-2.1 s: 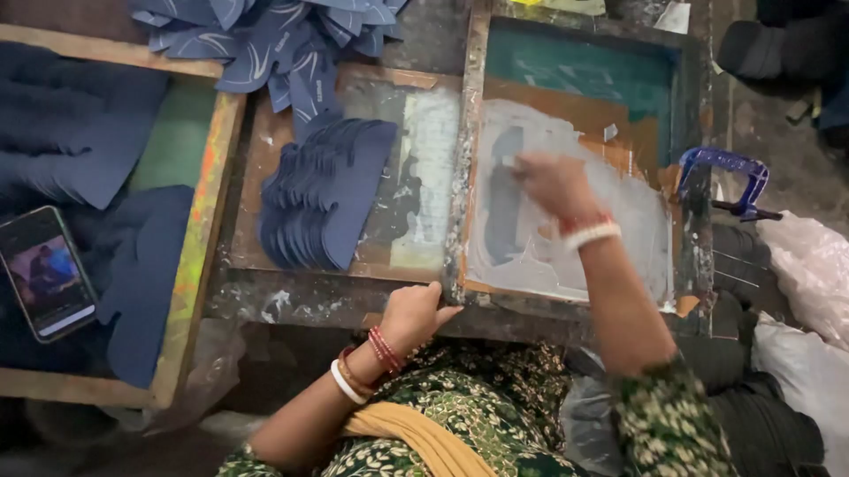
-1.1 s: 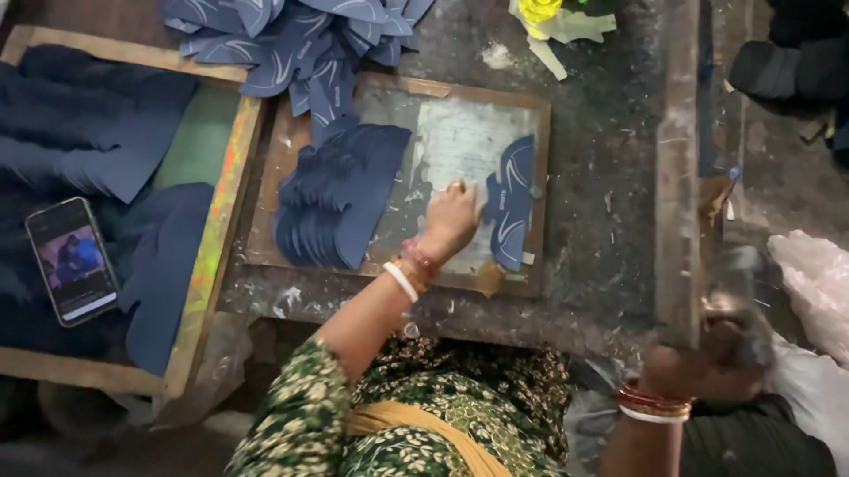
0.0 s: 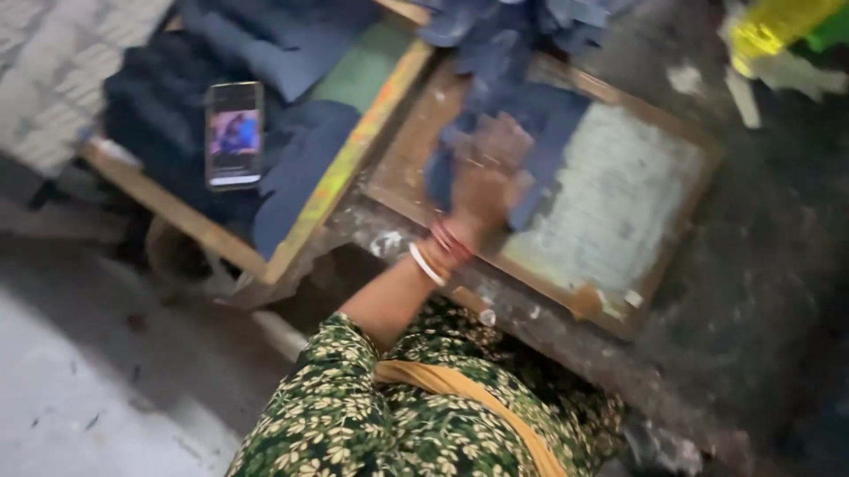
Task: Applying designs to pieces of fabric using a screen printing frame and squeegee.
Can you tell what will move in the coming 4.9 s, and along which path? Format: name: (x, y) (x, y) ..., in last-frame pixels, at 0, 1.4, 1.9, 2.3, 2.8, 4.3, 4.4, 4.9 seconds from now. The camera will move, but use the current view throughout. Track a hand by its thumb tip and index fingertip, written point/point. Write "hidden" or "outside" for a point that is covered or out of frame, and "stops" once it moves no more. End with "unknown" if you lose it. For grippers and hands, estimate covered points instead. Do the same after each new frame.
wooden screen printing frame: hidden outside outside (817, 264) (713, 221) (739, 219) (762, 224) outside
small squeegee: hidden hidden outside (754, 374) (765, 336) (652, 296) (676, 307) outside
navy fabric piece: (547, 146) (622, 171) (630, 206) (643, 219) hidden hidden hidden (627, 217)
left hand: (528, 176)/(524, 134) (602, 249)/(603, 243) (579, 283)/(605, 274) (585, 312)/(601, 315) (535, 302)/(519, 289) (552, 307)/(527, 290) (575, 323)/(562, 300) (614, 198)/(623, 181)
right hand: (773, 382)/outside outside outside (740, 373)/(764, 369) (772, 344)/(777, 336) (648, 319)/(650, 296) (676, 329)/(684, 314) outside

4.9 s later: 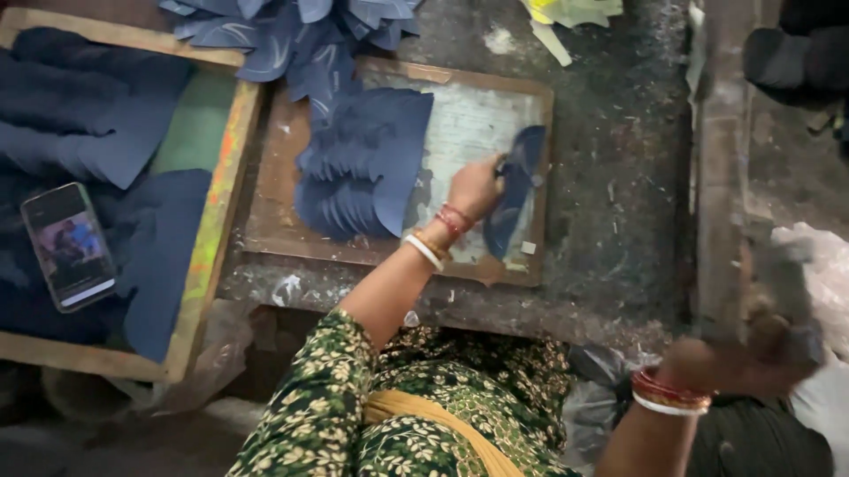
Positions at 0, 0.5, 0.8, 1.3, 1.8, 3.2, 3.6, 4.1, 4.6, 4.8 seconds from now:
wooden screen printing frame: (723, 172) (724, 170) (730, 158) (743, 180) (726, 173) (661, 140) (748, 154) (724, 153) (739, 162) (734, 167)
small squeegee: (785, 291) (796, 299) (803, 304) (814, 312) (769, 282) (676, 261) (710, 271) (757, 285) (809, 301) (804, 303)
navy fabric piece: (402, 156) (394, 165) (420, 182) (518, 134) (511, 176) (512, 185) (528, 183) hidden hidden hidden
navy fabric piece: hidden hidden hidden hidden hidden hidden (417, 164) (412, 170) (519, 131) (512, 173)
left hand: (501, 173)/(503, 155) (399, 247)/(398, 223) (434, 262)/(436, 248) (518, 220)/(523, 210) (500, 268)/(518, 260) (501, 255)/(504, 245) (506, 152)/(506, 148) (434, 264)/(435, 255) (511, 213)/(527, 203) (499, 258)/(516, 246)
right hand: (771, 319)/(765, 319) (743, 349)/(758, 327) (763, 350)/(779, 331) (800, 330)/(789, 336) (768, 315)/(762, 314) (674, 288)/(671, 277) (799, 348)/(798, 335) (781, 330)/(778, 333) (797, 322)/(785, 338) (797, 328)/(788, 342)

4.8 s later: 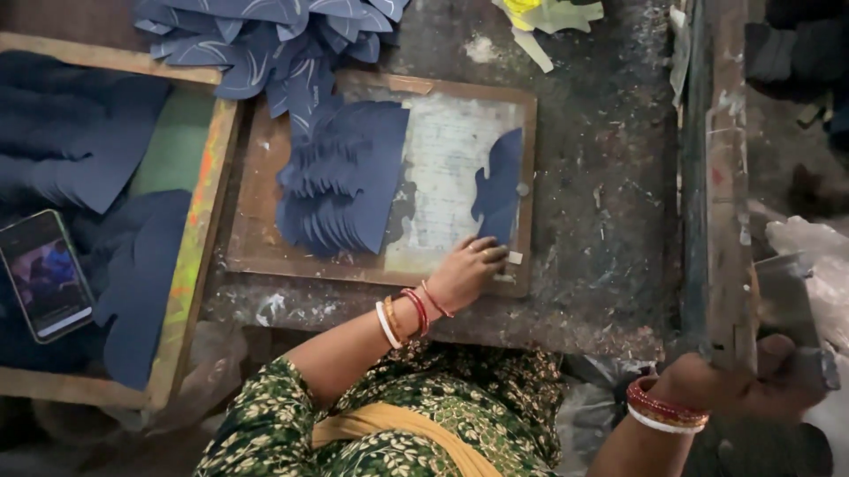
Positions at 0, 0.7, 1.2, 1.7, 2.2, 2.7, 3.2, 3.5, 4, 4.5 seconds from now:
wooden screen printing frame: (716, 179) (595, 159) (580, 163) (572, 168) (698, 168) (731, 168) (728, 175) (728, 180) (624, 160) (573, 165)
small squeegee: (791, 315) (545, 277) (513, 136) (544, 268) (757, 293) (783, 299) (811, 305) (814, 311) (617, 280) (501, 133)
navy fabric piece: (499, 186) (481, 195) (492, 197) (501, 199) (507, 200) hidden hidden hidden hidden hidden
navy fabric piece: hidden hidden hidden hidden (388, 174) (390, 170) (497, 123) (498, 183) (498, 189) hidden
left hand: (489, 270)/(506, 258) (486, 307)/(490, 303) (456, 310)/(428, 300) (459, 307)/(436, 299) (486, 192)/(476, 181) (390, 227)/(386, 224) (510, 207)/(518, 193) (492, 272)/(505, 260) (495, 297)/(505, 294) (459, 313)/(431, 304)
right hand: (784, 341)/(776, 354) (558, 288)/(560, 271) (524, 152)/(513, 132) (554, 288)/(548, 269) (746, 335)/(762, 321) (785, 348)/(787, 339) (798, 341)/(786, 337) (803, 343)/(780, 349) (623, 289)/(629, 275) (511, 149)/(506, 135)

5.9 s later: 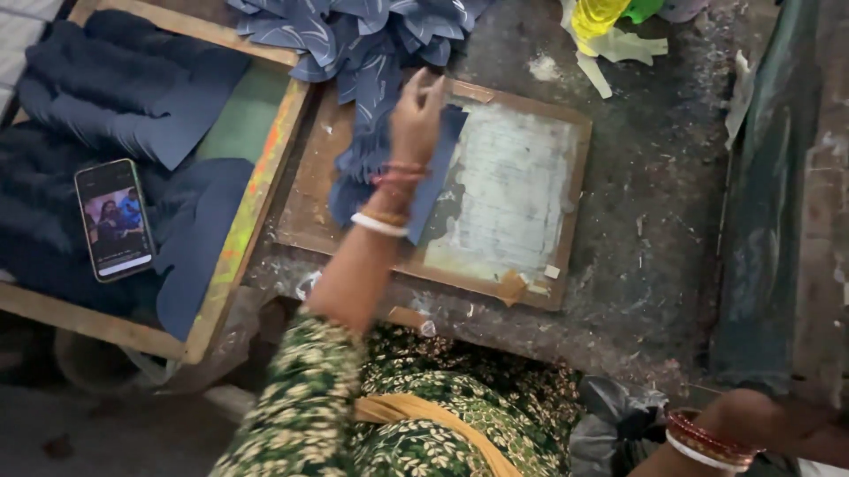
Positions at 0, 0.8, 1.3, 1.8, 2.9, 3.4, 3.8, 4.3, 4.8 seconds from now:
wooden screen printing frame: (785, 205) (809, 222) (777, 215) (631, 191) (734, 200) (769, 203) (771, 211) (786, 221) (684, 189)
small squeegee: hidden outside (843, 344) (561, 206) (781, 330) (818, 344) (826, 349) (846, 350) (677, 315)
navy fabric piece: (438, 170) (558, 152) (543, 198) hidden (546, 210) hidden hidden hidden hidden
navy fabric piece: hidden hidden hidden hidden (430, 162) (430, 162) (505, 183) (552, 188) (552, 191)
left hand: (448, 99)/(441, 90) (553, 233)/(559, 223) (529, 293)/(542, 279) (495, 315)/(466, 302) (524, 209)/(516, 193) (430, 121)/(419, 95) (503, 262)/(517, 238) (529, 272)/(545, 261) (525, 313)/(537, 306)
right hand: (819, 412)/outside outside (822, 375)/(821, 366) (564, 215)/(563, 212) (767, 359)/(764, 349) (827, 381)/(788, 383) (820, 378)/(794, 397) (841, 386)/(813, 406) (677, 312)/(678, 299)

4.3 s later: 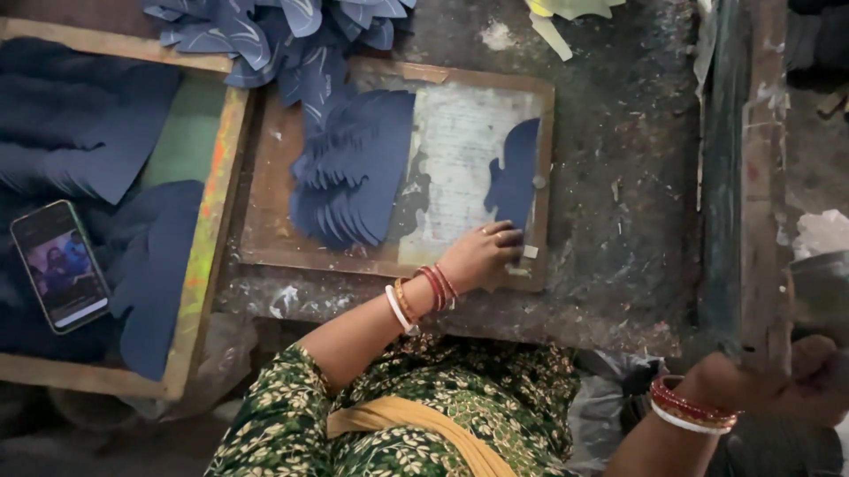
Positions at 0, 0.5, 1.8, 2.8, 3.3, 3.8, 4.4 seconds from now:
wooden screen printing frame: (747, 179) (638, 161) (655, 154) (757, 169) (779, 185) (681, 165) (594, 161)
small squeegee: (820, 305) (648, 291) (684, 268) (790, 293) outside (718, 277) (512, 130)
navy fabric piece: hidden hidden (375, 153) (456, 196) (516, 168) (517, 191) (517, 191)
left hand: (506, 262)/(520, 248) (503, 306)/(514, 298) (492, 247)/(506, 230) (466, 283)/(472, 265) (503, 259)/(520, 242) (507, 292)/(528, 280) (471, 308)/(442, 299)
right hand: (817, 344)/(794, 365) (646, 289)/(648, 274) (657, 298)/(668, 280) (794, 366)/(839, 354) (826, 369)/(826, 346) (714, 309)/(730, 295) (523, 151)/(511, 133)

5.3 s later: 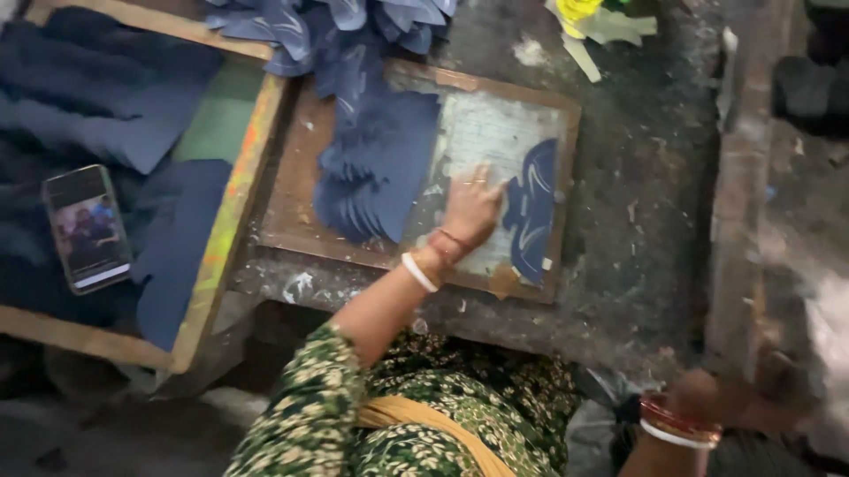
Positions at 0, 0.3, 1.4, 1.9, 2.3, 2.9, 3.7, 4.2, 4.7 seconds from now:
wooden screen printing frame: (746, 192) (763, 194) (760, 185) (779, 205) (774, 212) (602, 165) (605, 166) (611, 168) (729, 180)
small squeegee: (789, 325) hidden hidden outside (838, 336) (612, 264) (516, 178) (578, 263) (785, 313)
navy fabric piece: hidden (409, 166) (398, 160) (529, 120) (520, 180) hidden hidden hidden (526, 199)
left hand: (497, 201)/(502, 187) (521, 191)/(524, 179) (388, 204)/(382, 187) (533, 202)/(541, 192) (514, 272)/(526, 256) (477, 298)/(456, 289) (467, 305)/(441, 293) (491, 309)/(475, 295) (514, 179)/(513, 165)
right hand: (679, 310)/(688, 284) (750, 331)/(780, 305) (819, 376)/(826, 364) (803, 370)/(814, 356) (803, 383)/(840, 358) (617, 281)/(621, 273) (530, 193)/(521, 180) (577, 280)/(584, 268) (778, 344)/(773, 341)

